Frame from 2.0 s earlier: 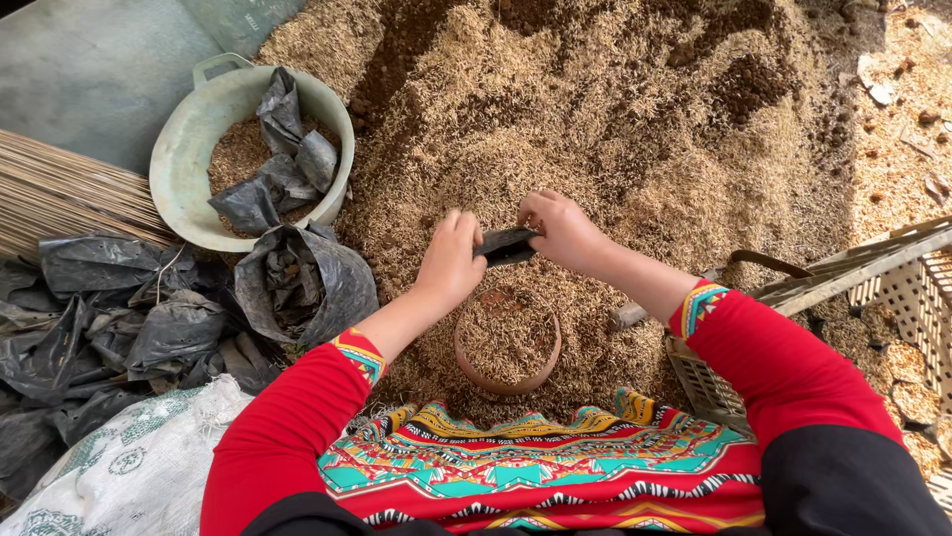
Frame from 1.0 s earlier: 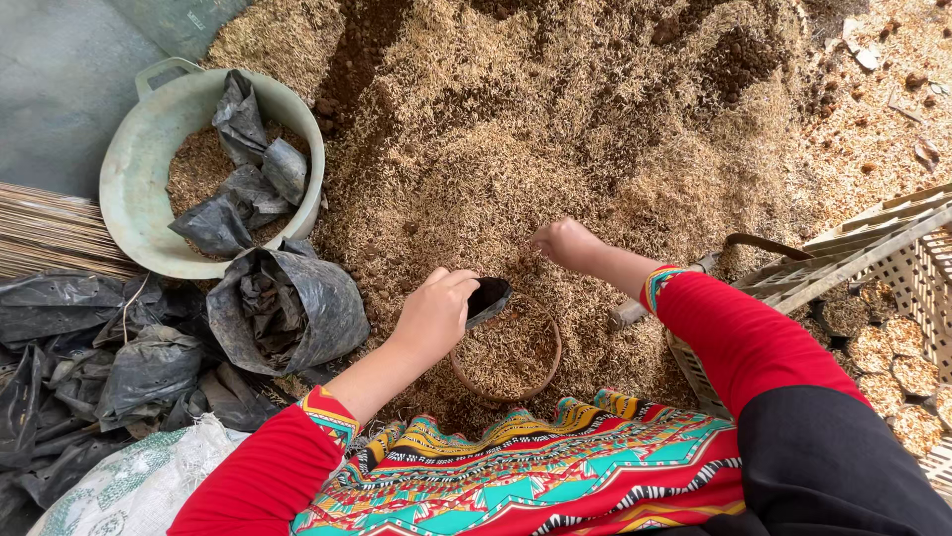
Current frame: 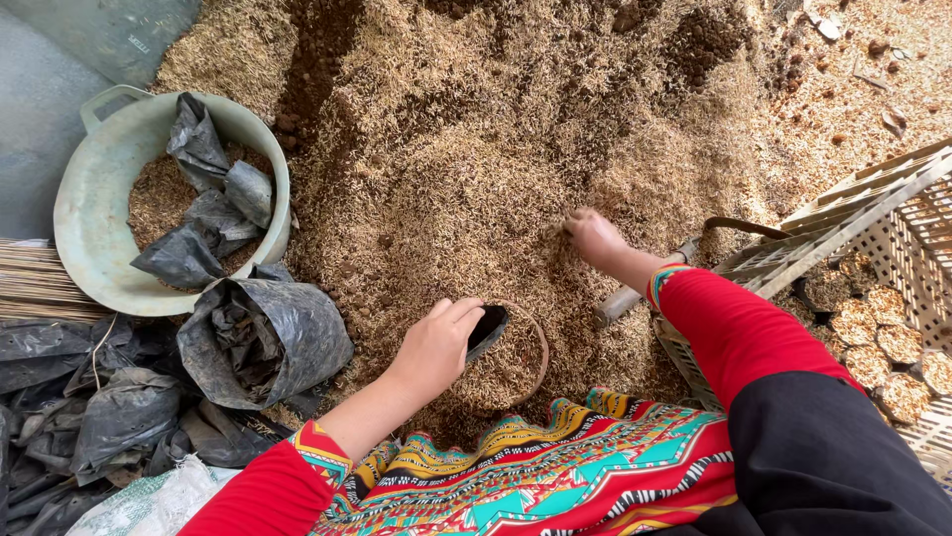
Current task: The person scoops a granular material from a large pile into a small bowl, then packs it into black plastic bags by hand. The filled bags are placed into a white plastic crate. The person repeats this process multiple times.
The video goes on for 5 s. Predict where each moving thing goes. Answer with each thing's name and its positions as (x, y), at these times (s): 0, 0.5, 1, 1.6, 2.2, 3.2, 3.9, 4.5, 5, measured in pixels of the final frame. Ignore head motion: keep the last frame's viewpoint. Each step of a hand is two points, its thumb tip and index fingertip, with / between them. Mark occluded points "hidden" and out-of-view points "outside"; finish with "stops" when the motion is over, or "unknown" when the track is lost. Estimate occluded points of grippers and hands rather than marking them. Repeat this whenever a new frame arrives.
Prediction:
right hand: (574, 236)/(571, 229) (548, 209)/(546, 213) (519, 278)/(535, 236) (497, 212)/(499, 207) (564, 298)/(532, 281) (544, 263)/(537, 264) (571, 243)/(570, 243) (646, 192)/(639, 184) (549, 252)/(551, 225)

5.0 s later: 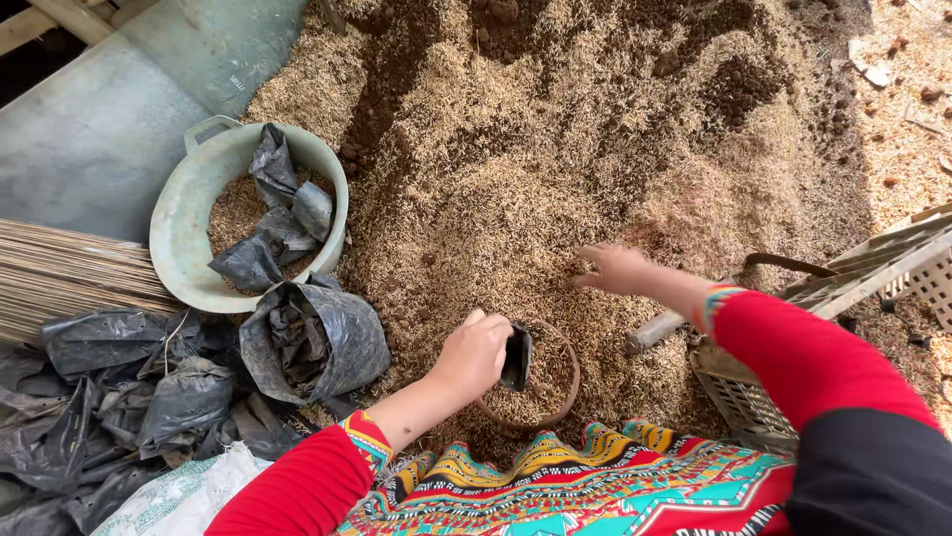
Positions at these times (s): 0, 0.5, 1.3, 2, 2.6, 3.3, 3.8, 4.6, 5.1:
right hand: (580, 274)/(584, 249) (546, 269)/(555, 268) (569, 240)/(554, 241) (526, 266)/(523, 263) (560, 245)/(555, 243) (602, 288)/(591, 276) (612, 257)/(606, 264) (577, 281)/(572, 275) (563, 277)/(565, 276)

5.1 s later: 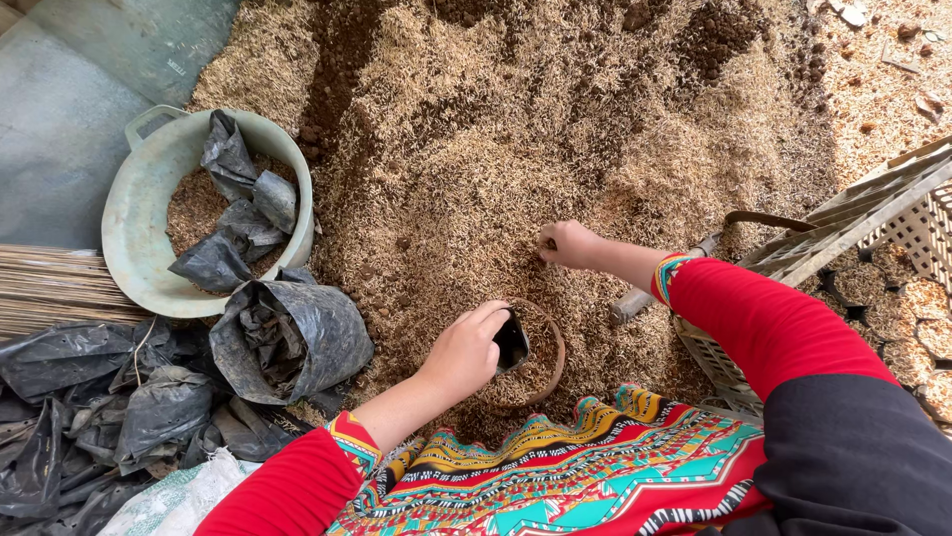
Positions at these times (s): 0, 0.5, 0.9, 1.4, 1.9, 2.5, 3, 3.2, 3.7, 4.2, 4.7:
left hand: (486, 346)/(505, 315) (487, 347)/(505, 314) (484, 336)/(498, 316) (481, 332)/(496, 301) (486, 336)/(485, 321) (482, 333)/(496, 318) (480, 333)/(497, 311) (481, 332)/(491, 314) (476, 333)/(488, 307) (475, 330)/(490, 317) (474, 328)/(482, 309)
right hand: (544, 253)/(546, 252) (504, 239)/(504, 238) (517, 231)/(525, 204) (518, 276)/(517, 245) (494, 324)/(480, 291) (518, 289)/(534, 264) (507, 284)/(498, 262) (491, 303)/(480, 283) (525, 326)/(513, 331) (493, 293)/(490, 262) (497, 315)/(472, 295)

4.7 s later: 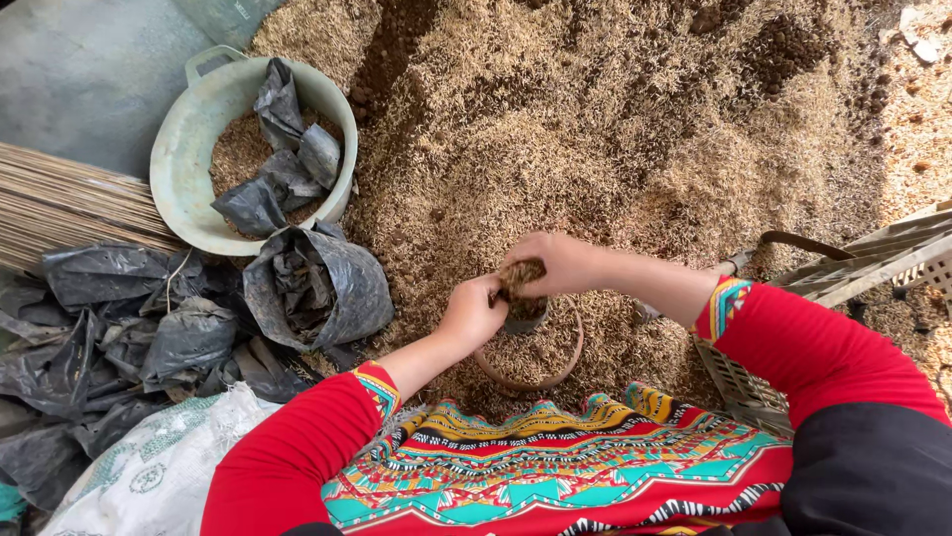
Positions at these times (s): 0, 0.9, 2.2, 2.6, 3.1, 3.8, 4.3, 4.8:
left hand: (499, 304)/(509, 286) (501, 308)/(517, 293) (495, 314)/(507, 297) (497, 303)/(514, 288) (503, 292)/(502, 283) (498, 297)/(494, 297) (494, 296)/(489, 297) (506, 288)/(503, 288)
right hand: (525, 292)/(504, 270) (535, 275)/(545, 256) (562, 278)/(541, 280) (537, 269)/(534, 248) (529, 296)/(506, 279) (534, 320)/(516, 304) (540, 309)/(519, 302) (538, 273)/(535, 259)

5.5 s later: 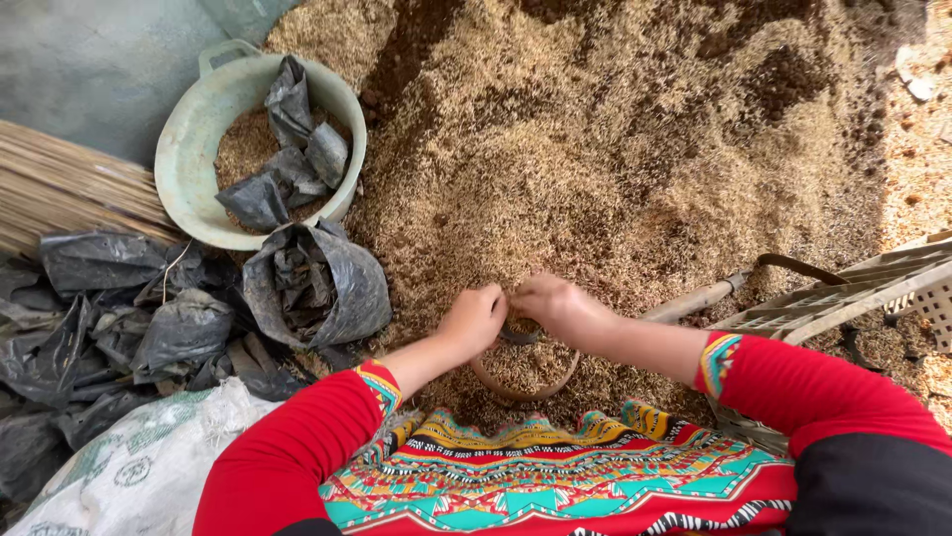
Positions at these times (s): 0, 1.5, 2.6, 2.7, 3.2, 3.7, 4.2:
left hand: (505, 299)/(500, 309) (506, 323)/(501, 343) (507, 314)/(500, 345) (507, 313)/(500, 340) (501, 315)/(497, 329) (502, 317)/(502, 332) (500, 316)/(493, 328)
right hand: (534, 320)/(513, 304) (542, 362)/(532, 348) (566, 332)/(544, 304) (574, 327)/(546, 307) (532, 330)/(519, 315) (534, 325)/(512, 313) (544, 344)/(517, 335)

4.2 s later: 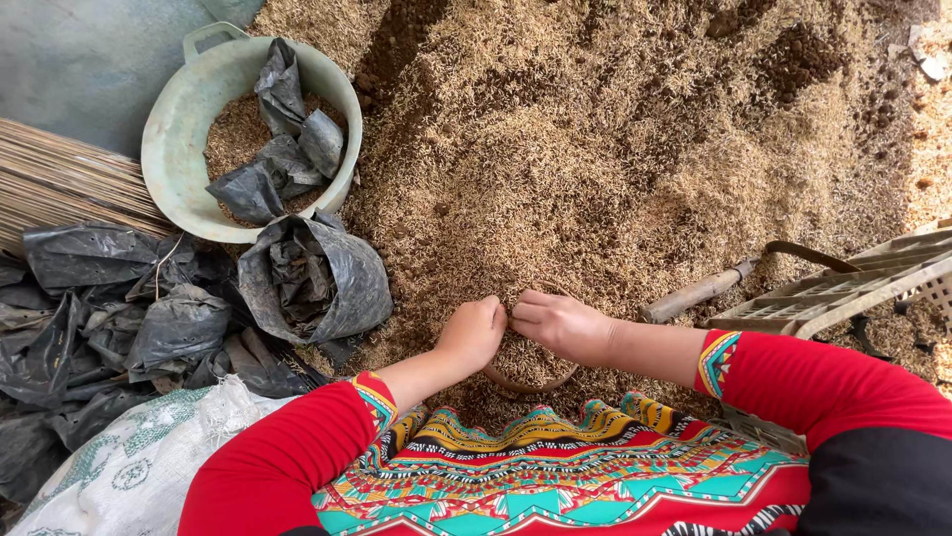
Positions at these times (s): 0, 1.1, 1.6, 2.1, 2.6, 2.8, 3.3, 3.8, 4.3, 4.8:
small black plastic planting bag: (513, 316) (527, 312) (527, 315) (511, 308) (520, 320) (523, 322) (610, 295) (873, 340) outside outside
left hand: (503, 309)/(495, 320) (505, 307)/(491, 327) (504, 306)/(498, 328) (501, 308)/(499, 323) (518, 294)/(506, 285) (513, 300)/(509, 289) (604, 268)/(591, 261) (911, 318)/(883, 304) outside (894, 337)/outside
right hand: (548, 336)/(521, 328) (559, 331)/(551, 304) (561, 336)/(548, 330) (538, 332)/(511, 320) (524, 299)/(528, 288) (526, 302)/(529, 305) (624, 267)/(620, 271) (928, 319)/(903, 305) outside outside

